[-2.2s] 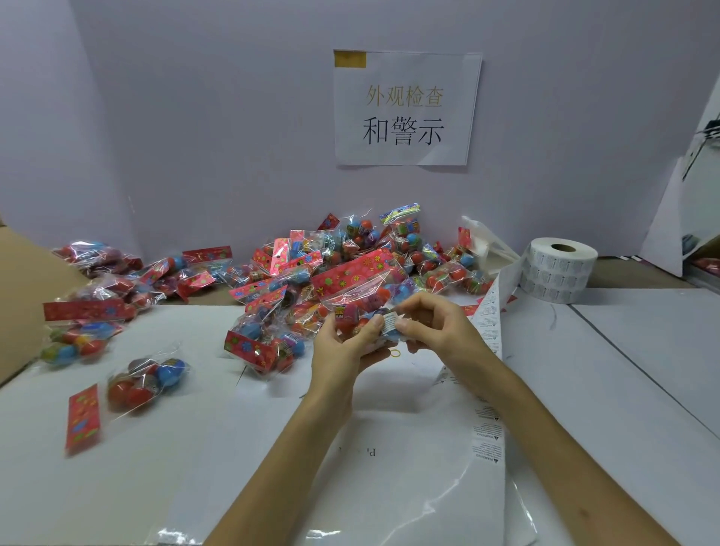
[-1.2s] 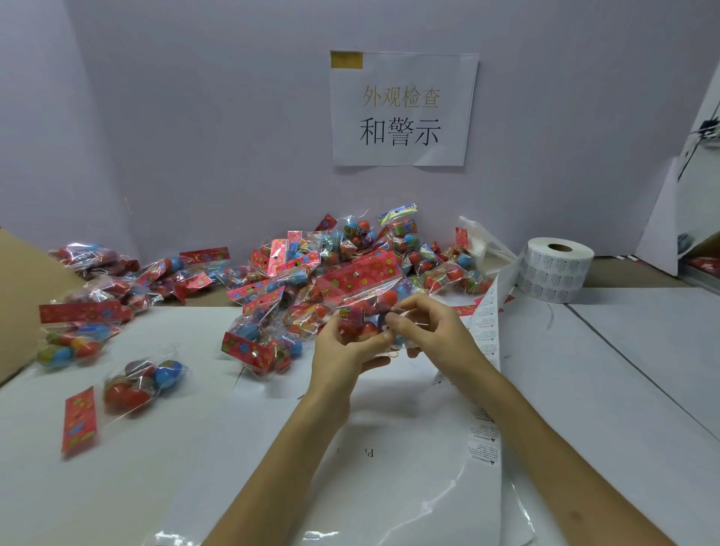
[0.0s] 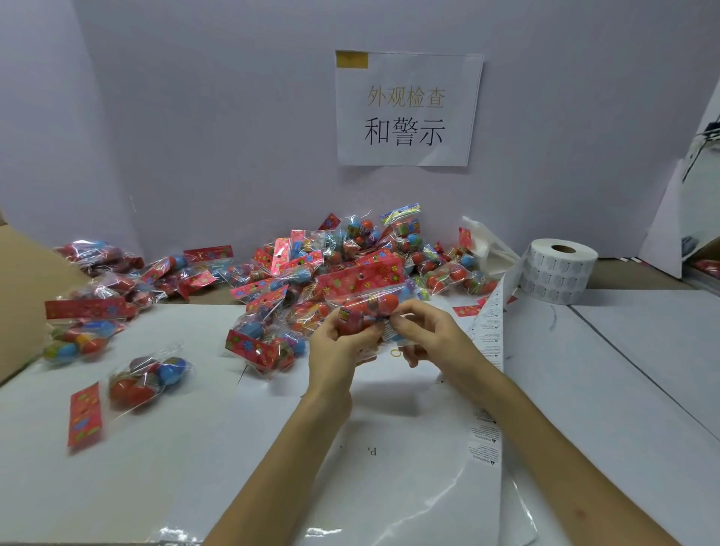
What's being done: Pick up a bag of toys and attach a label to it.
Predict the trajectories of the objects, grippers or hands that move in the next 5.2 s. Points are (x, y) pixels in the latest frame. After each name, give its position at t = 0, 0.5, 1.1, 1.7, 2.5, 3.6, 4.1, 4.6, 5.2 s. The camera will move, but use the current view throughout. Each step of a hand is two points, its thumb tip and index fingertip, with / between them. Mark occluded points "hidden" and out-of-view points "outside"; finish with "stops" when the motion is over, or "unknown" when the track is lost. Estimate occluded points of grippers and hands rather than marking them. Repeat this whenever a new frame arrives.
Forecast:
clear toy bag with red header: (366, 295) (368, 295) (366, 297) (367, 297) (366, 296) (404, 321) (446, 308) hidden hidden
small white printed label: (388, 330) (395, 325) (391, 327) (393, 327) (391, 326) (399, 353) (417, 334) hidden hidden
left hand: (383, 324)/(371, 307) (398, 325)/(384, 310) (382, 334)/(374, 317) (381, 322)/(374, 315) (377, 309)/(374, 312) (381, 317)/(371, 313) (378, 322)/(375, 310) (385, 336)/(390, 331) (375, 312)/(379, 302)
right hand: (390, 316)/(383, 318) (399, 312)/(392, 321) (396, 310)/(389, 320) (397, 310)/(387, 323) (395, 311)/(384, 322) (416, 321)/(417, 309) (456, 304)/(454, 302) (606, 256)/(598, 243) (444, 277)/(448, 272)

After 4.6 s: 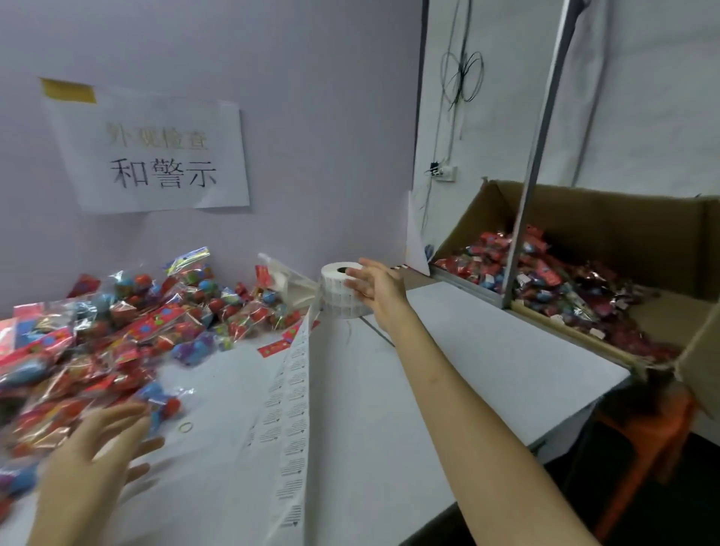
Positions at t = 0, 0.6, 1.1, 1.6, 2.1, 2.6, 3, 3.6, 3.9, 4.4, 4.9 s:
clear toy bag with red header: (146, 403) (146, 403) (131, 414) (137, 384) (133, 388) (133, 398) (143, 411) (183, 387) (157, 382) (134, 392) (151, 397)
left hand: (160, 417)/(163, 408) (137, 393)/(141, 379) (123, 419)/(109, 406) (139, 395)/(124, 392) (146, 411)/(122, 400) (129, 392)/(123, 405) (142, 402)/(146, 401) (125, 401)/(115, 394) (187, 424)/(166, 386) (136, 400)/(134, 396) (149, 403)/(145, 393)
right hand: (364, 274)/(358, 265) (239, 322)/(245, 314) (149, 399)/(164, 401) (168, 392)/(176, 369) (149, 411)/(151, 387) (148, 422)/(149, 395) (155, 389)/(159, 399) (194, 365)/(205, 373) (174, 368)/(175, 372) (176, 356)/(182, 355) (166, 379)/(175, 387)

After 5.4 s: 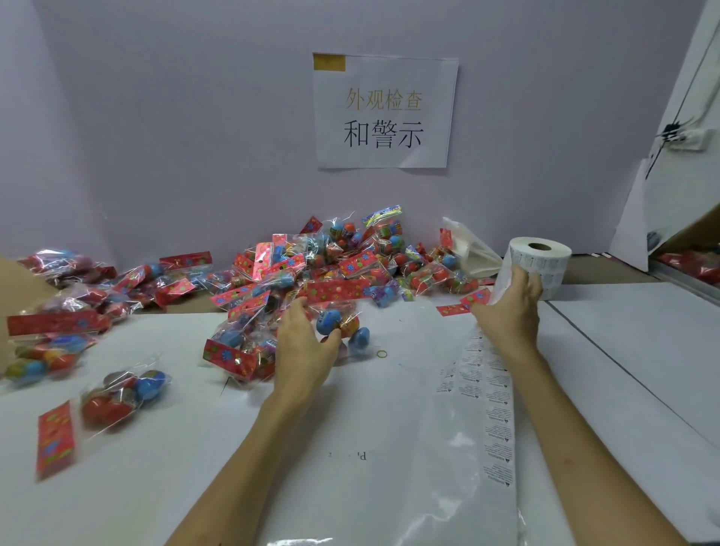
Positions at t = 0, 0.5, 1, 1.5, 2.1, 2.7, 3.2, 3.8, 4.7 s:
long white strip of labels: (484, 371) (421, 357) (410, 349) (409, 345) (398, 360) (396, 368) (399, 369) (402, 374) (485, 353)
small white printed label: hidden hidden hidden hidden hidden (378, 342) (383, 335) (391, 345) (393, 318)
left hand: (341, 329)/(307, 299) (357, 315)/(357, 329) (385, 349)/(391, 342) (376, 360)/(390, 343) (372, 364)/(390, 346) (374, 362)/(392, 343) (373, 370)/(391, 339) (377, 374)/(375, 320) (391, 343)/(401, 335)
right hand: (476, 306)/(508, 271) (416, 320)/(409, 319) (414, 319)/(407, 302) (451, 284)/(447, 276) (377, 340)/(382, 325) (378, 333)/(383, 326) (390, 326)/(387, 322) (390, 336)/(392, 328) (399, 311)/(402, 313)

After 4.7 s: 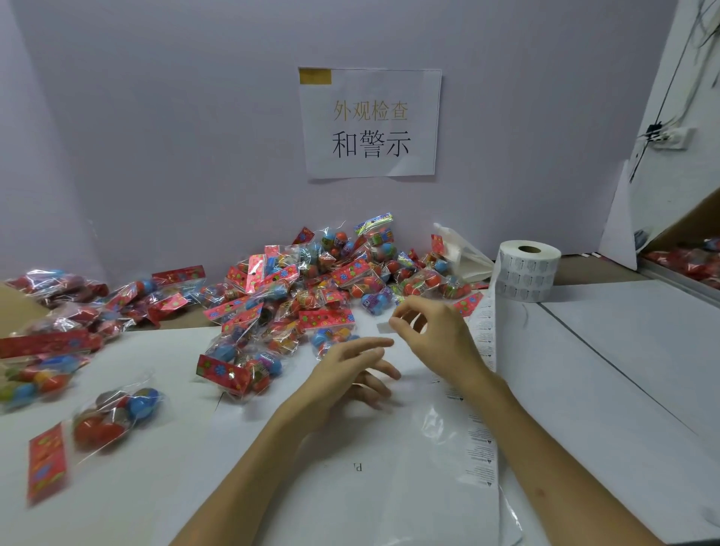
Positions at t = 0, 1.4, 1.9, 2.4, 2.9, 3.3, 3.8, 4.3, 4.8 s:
clear toy bag with red header: (330, 330) (331, 336) (342, 302) (365, 306) (361, 320) (372, 334) (353, 331) (374, 308) (320, 310)
small white printed label: (386, 326) hidden (384, 294) (395, 294) hidden hidden hidden (405, 283) (367, 295)
left hand: (384, 351)/(395, 343) (318, 335)/(307, 321) (332, 332)/(307, 309) (358, 335)/(352, 315) (358, 339)/(359, 328) (370, 352)/(371, 339) (345, 323)/(347, 326) (386, 348)/(368, 317) (344, 328)/(341, 319)
right hand: (392, 319)/(395, 321) (363, 359)/(370, 306) (370, 326)/(386, 292) (382, 315)/(397, 291) (372, 322)/(391, 289) (377, 323)/(393, 289) (365, 326)/(380, 295) (379, 317)/(406, 282) (391, 320)/(369, 296)

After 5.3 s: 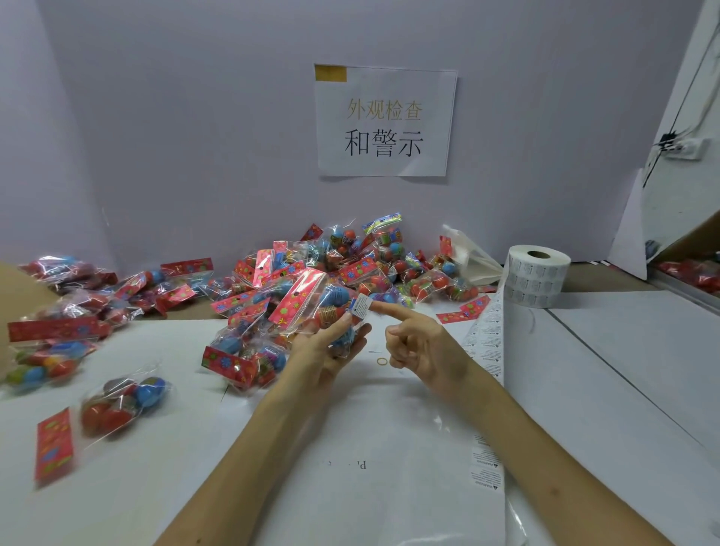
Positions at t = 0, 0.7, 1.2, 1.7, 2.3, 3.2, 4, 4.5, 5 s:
clear toy bag with red header: (322, 308) (323, 312) (348, 299) (351, 304) (345, 310) (353, 317) (367, 323) (424, 325) hidden
small white printed label: (361, 306) (362, 311) (378, 321) (378, 327) (370, 330) (380, 331) (390, 352) (418, 358) hidden
left hand: (350, 315)/(352, 307) (357, 322)/(355, 312) (366, 319)/(365, 311) (369, 323)/(365, 315) (364, 321)/(352, 313) (369, 322)/(352, 314) (383, 339)/(369, 326) (350, 322)/(351, 322) (337, 326)/(338, 328)
right hand: (388, 329)/(363, 303) (378, 352)/(384, 297) (373, 320)/(379, 304) (380, 315)/(378, 317) (378, 326)/(369, 314) (364, 339)/(369, 319) (392, 303)/(384, 311) (445, 305)/(438, 306) (531, 289)/(541, 269)

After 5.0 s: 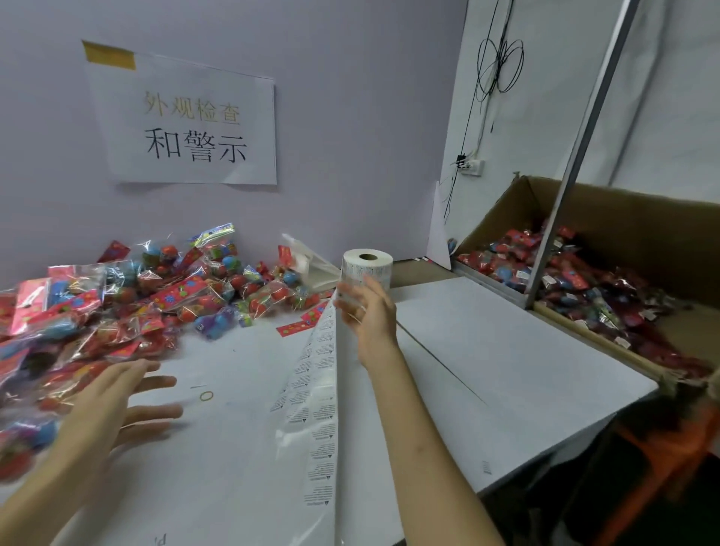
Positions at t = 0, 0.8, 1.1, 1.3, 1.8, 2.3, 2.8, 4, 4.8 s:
clear toy bag with red header: (204, 311) (204, 311) (203, 309) (200, 308) (166, 320) (155, 341) (172, 377) (186, 368) (161, 354)
left hand: (142, 366)/(152, 367) (166, 383)/(175, 380) (168, 381)/(177, 379) (170, 380)/(177, 377) (139, 335)/(169, 345) (140, 337)/(153, 338) (168, 377)/(167, 378) (153, 349)/(173, 353) (154, 363)/(142, 351)
right hand: (353, 291)/(361, 271) (205, 344)/(226, 290) (195, 336)/(228, 292) (196, 330)/(216, 315) (201, 323)/(160, 362) (188, 354)/(175, 380) (177, 349)/(179, 360) (200, 352)/(199, 356) (279, 313)/(274, 291)

